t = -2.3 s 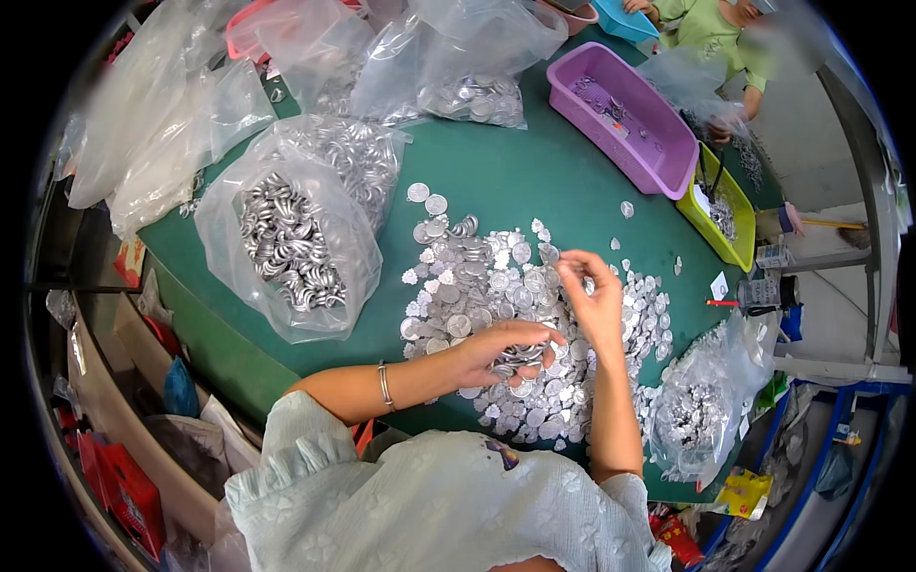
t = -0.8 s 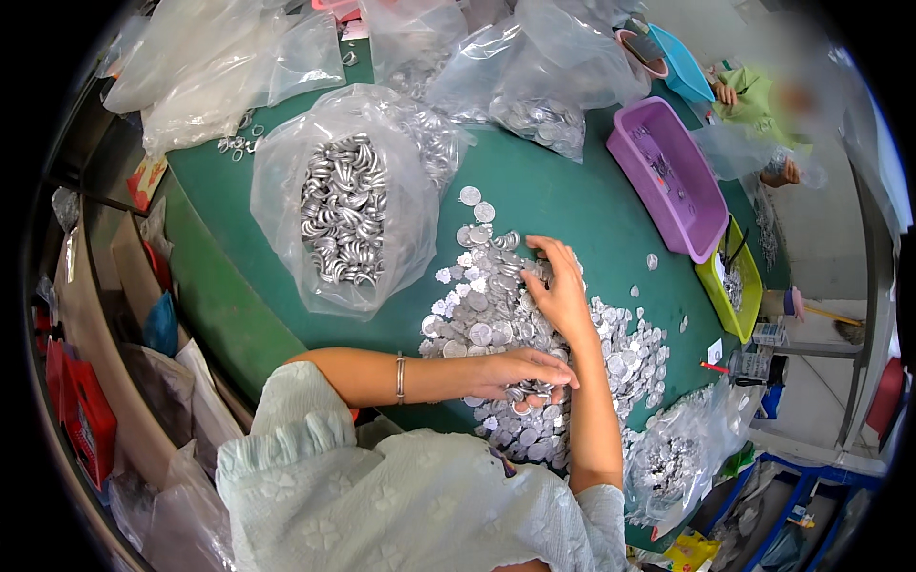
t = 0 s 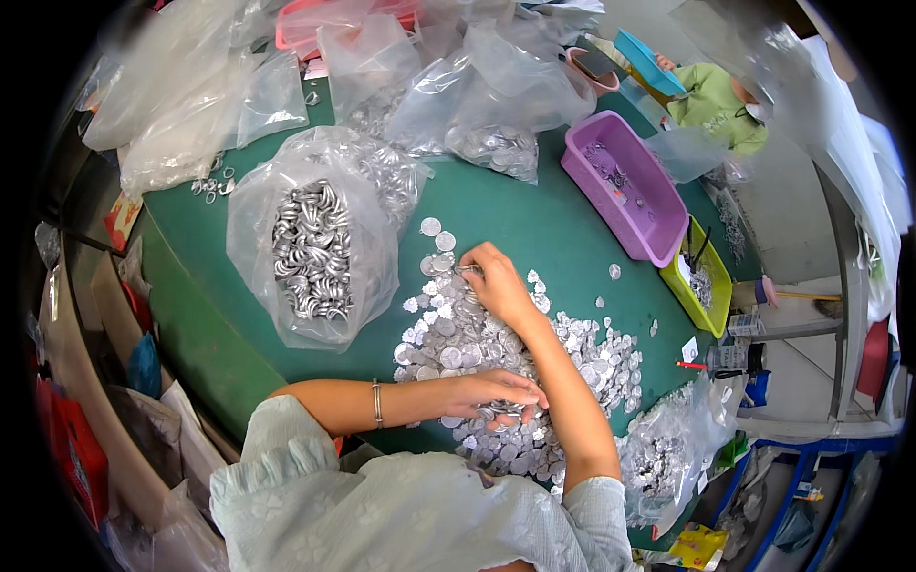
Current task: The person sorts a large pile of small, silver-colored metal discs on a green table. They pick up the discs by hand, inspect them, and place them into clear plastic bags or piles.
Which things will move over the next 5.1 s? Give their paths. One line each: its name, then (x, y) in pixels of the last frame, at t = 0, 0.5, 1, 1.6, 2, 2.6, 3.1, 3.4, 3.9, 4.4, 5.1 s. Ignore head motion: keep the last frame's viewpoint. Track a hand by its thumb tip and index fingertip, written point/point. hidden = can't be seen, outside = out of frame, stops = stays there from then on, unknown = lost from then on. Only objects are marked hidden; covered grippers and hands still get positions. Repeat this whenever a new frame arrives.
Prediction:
handful of curved silver metal pieces: (501, 410) (504, 394) (509, 397) (302, 193) hidden hidden hidden hidden hidden hidden hidden
curved silver metal piece: (467, 267) (545, 343) hidden hidden hidden hidden hidden hidden hidden hidden hidden
curved silver metal piece: hidden hidden hidden hidden hidden hidden (554, 357) (577, 345) (582, 364) (526, 420) (302, 186)
left hand: (537, 398)/(544, 409) (524, 368)/(535, 393) (533, 371)/(539, 385) (337, 195)/(329, 176) (335, 169)/(316, 145) (449, 394)/(462, 358) (458, 365)/(472, 335) (465, 362)/(477, 331) (462, 361)/(473, 330) (518, 409)/(532, 408) (317, 207)/(305, 177)
right hand: (468, 273)/(467, 263) (540, 347)/(531, 332) (541, 414)/(540, 397) (546, 435)/(542, 427) (529, 440)/(525, 434) (526, 443)/(527, 437) (552, 363)/(559, 350) (567, 352)/(573, 335) (571, 360)/(571, 358) (517, 426)/(526, 417) (524, 447)/(527, 443)

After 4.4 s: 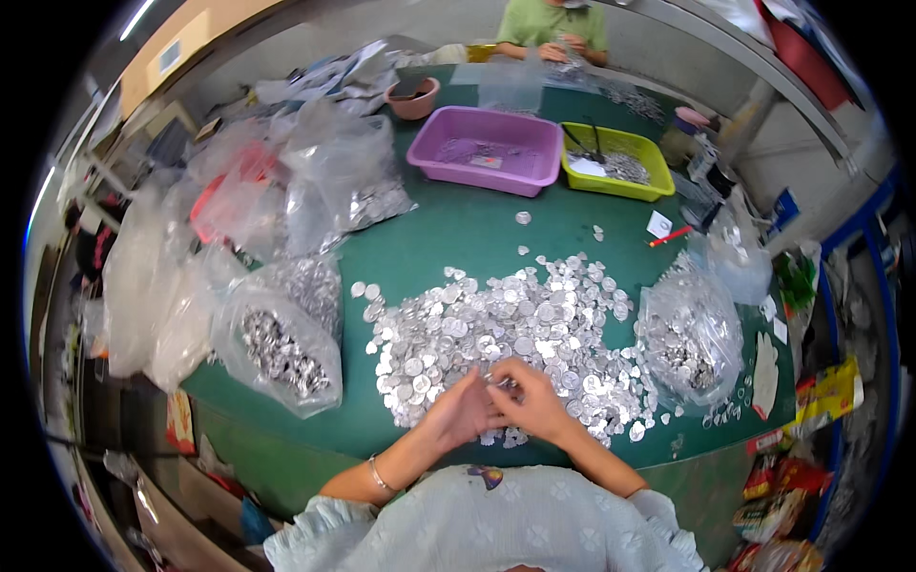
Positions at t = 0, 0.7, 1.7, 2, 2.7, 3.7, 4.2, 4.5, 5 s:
curved silver metal piece: (498, 382) (264, 313) hidden hidden hidden hidden hidden hidden hidden
left hand: (488, 376)/(507, 371) (279, 320)/(263, 307) (494, 428)/(489, 393) (494, 427)/(489, 393) (493, 364)/(494, 342) (551, 368)/(556, 353) stops
right hand: (494, 391)/(497, 379) (528, 408)/(528, 403) (592, 382)/(599, 363) (574, 351)/(586, 318) (561, 357)/(571, 331) (559, 375)/(564, 356) (561, 374)/(563, 364) stops

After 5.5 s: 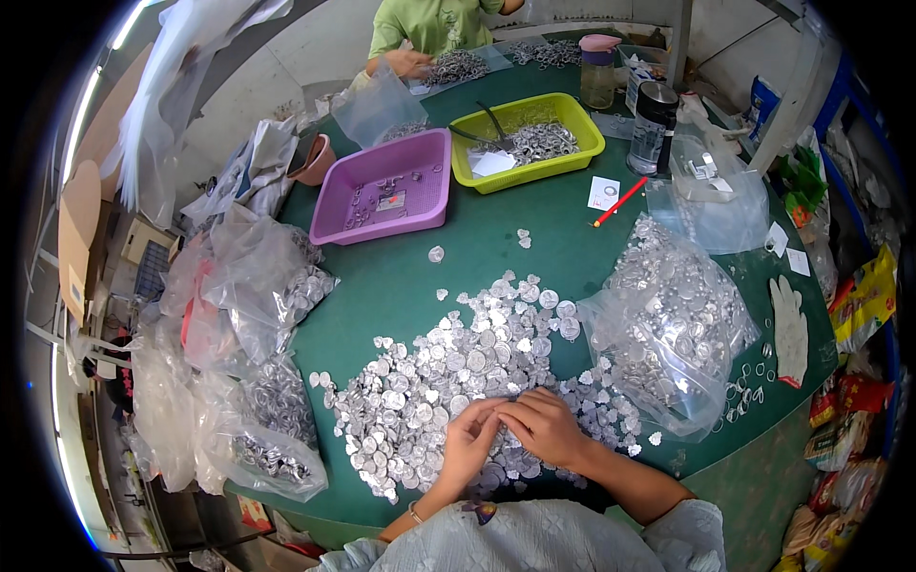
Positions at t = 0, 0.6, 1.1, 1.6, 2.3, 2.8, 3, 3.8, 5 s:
left hand: (498, 416)/(503, 401) (499, 415)/(505, 400) (500, 415)/(504, 399) (500, 416)/(505, 399) (501, 416)/(506, 398) (501, 415)/(505, 399) (501, 415)/(506, 398) (501, 415)/(505, 399) (496, 359)/(487, 328)

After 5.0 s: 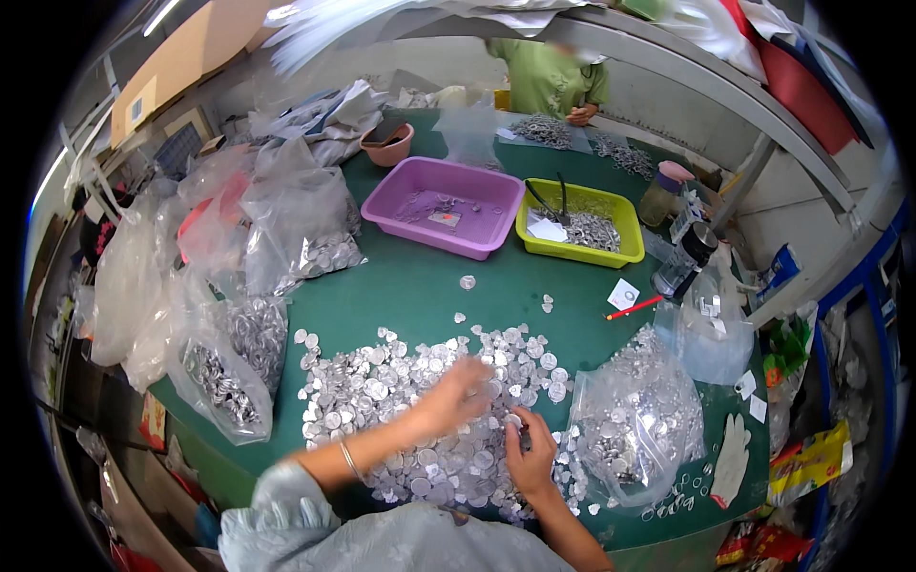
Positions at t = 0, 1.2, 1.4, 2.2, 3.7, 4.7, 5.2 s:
left hand: (487, 392)/(490, 363) (494, 191)/(496, 182) (525, 204)/(532, 191) (497, 378)/(504, 343) (494, 370)/(498, 344) unknown
right hand: (509, 426)/(512, 410) (499, 434)/(498, 422) stops

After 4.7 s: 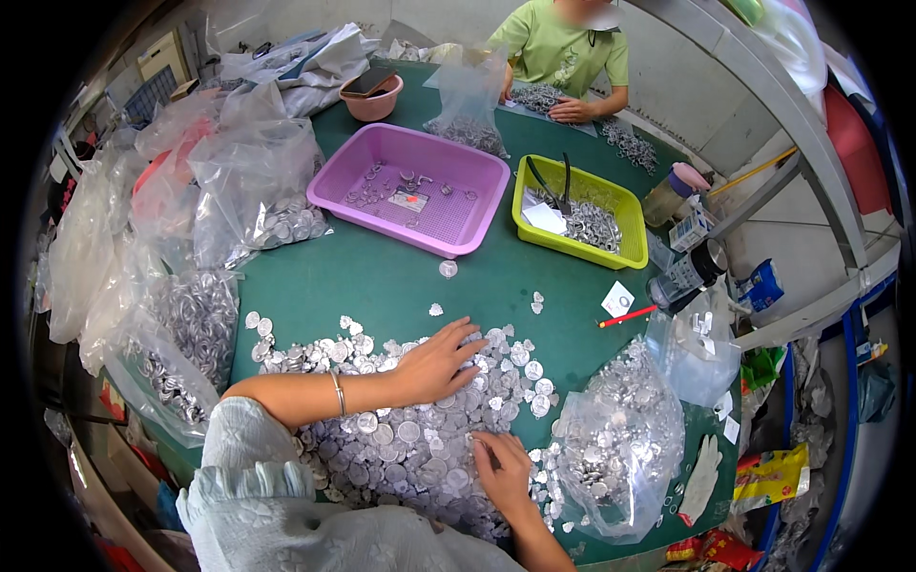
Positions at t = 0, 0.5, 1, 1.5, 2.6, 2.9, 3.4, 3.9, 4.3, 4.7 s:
small bunch of silver metal rings: hidden hidden hidden hidden hidden hidden hidden (496, 407) (526, 407) (526, 394)
right hand: (476, 445)/(476, 436) (475, 444)/(475, 435) (476, 444)/(476, 435) (476, 442)/(476, 433) (479, 430)/(478, 422) (483, 427)/(482, 420) (488, 418)/(487, 409) (494, 411)/(495, 402) (519, 408)/(522, 396) (535, 373)/(528, 377)

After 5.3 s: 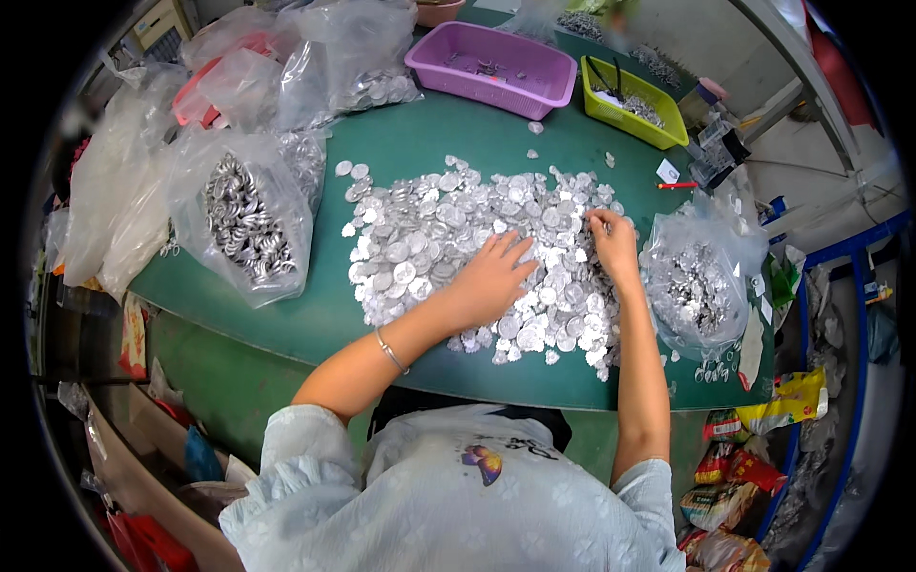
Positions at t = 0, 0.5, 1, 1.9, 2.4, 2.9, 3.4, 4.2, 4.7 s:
small bunch of silver metal rings: (598, 222) (624, 222) (619, 235) (507, 196) (444, 175) (415, 188) (482, 173) (529, 250) (521, 258)
left hand: (521, 292)/(534, 263) (524, 291)/(535, 264) (521, 285)/(525, 271) (494, 256)/(498, 236) (503, 267)/(510, 243) (508, 278)/(519, 247) (519, 260)/(525, 239) (531, 268)/(535, 241) (515, 268)/(521, 255)
right hand: (594, 220)/(590, 216) (615, 219)/(615, 209) (604, 239)/(614, 227) (496, 196)/(498, 191) (431, 189)/(429, 166) (414, 201)/(407, 190) (473, 180)/(474, 176) (538, 255)/(533, 250) (536, 258)/(527, 253)

